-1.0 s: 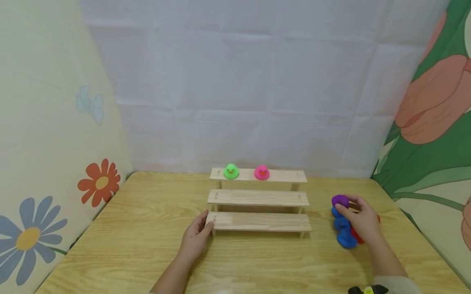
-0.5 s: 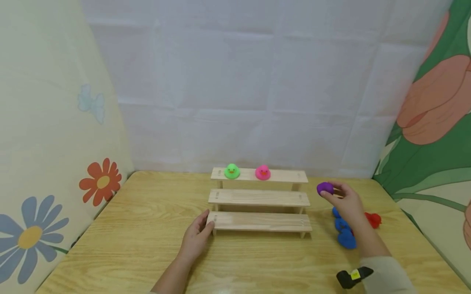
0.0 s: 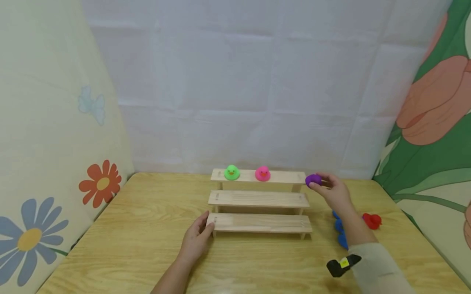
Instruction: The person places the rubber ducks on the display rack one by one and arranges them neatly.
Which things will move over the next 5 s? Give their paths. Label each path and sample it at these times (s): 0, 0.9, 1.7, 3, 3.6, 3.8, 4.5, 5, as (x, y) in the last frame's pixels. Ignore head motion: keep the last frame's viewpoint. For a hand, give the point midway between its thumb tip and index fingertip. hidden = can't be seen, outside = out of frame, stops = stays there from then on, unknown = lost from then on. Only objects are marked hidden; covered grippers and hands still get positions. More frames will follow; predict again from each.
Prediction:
purple rubber duck: (313, 180) (293, 173) stops
right hand: (297, 177) (277, 170) (273, 170) (278, 172) (288, 181) (295, 183) (326, 195) (338, 207)

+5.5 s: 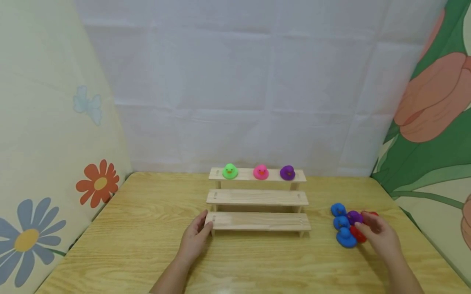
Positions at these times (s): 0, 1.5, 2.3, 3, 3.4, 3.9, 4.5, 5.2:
red rubber duck: (358, 233) (359, 231) (360, 229) (362, 222) (356, 219) (346, 213) (326, 205) (302, 197)
right hand: (341, 215) (340, 226) (342, 225) (345, 217) (339, 216) (329, 209) (309, 200) (287, 193)

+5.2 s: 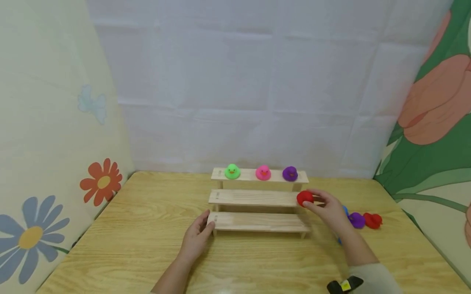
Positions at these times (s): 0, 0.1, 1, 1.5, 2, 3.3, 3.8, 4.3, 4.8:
red rubber duck: (305, 198) (302, 198) (273, 195) (258, 195) (246, 194) (233, 194) stops
right hand: (289, 194) (286, 194) (257, 192) (241, 191) (229, 191) (214, 190) (215, 190) (216, 189) (226, 191)

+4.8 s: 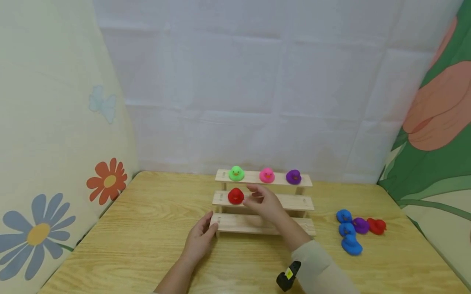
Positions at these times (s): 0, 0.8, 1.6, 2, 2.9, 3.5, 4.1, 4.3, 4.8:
right hand: (230, 192) (277, 198) (334, 204) (344, 211) (341, 215) (340, 218) (342, 220) (342, 220) (345, 217)

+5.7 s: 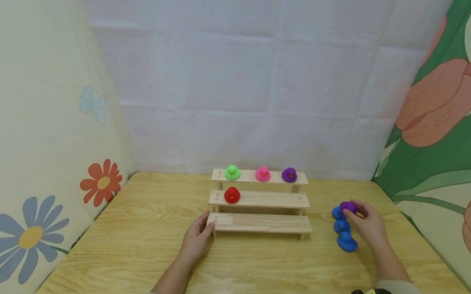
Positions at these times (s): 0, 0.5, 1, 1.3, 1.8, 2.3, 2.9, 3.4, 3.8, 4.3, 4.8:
purple rubber duck: (348, 209) (335, 202) (320, 199) (309, 199) (294, 198) (280, 197) (269, 197) (263, 197) stops
right hand: (330, 203) (318, 197) (302, 194) (293, 195) (277, 194) (264, 193) (252, 192) (247, 192) (246, 192) (246, 192) (252, 192)

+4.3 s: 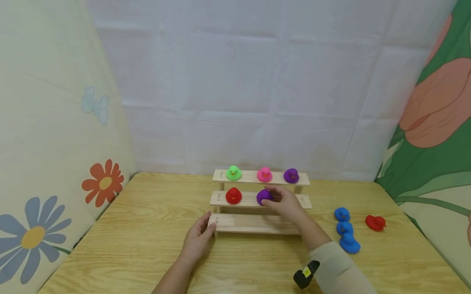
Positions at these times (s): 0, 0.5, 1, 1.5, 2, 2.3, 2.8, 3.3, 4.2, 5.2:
right hand: (248, 192) (253, 193) (266, 193) (280, 194) (299, 195) (311, 196) (331, 200) (345, 203) (355, 210) unknown

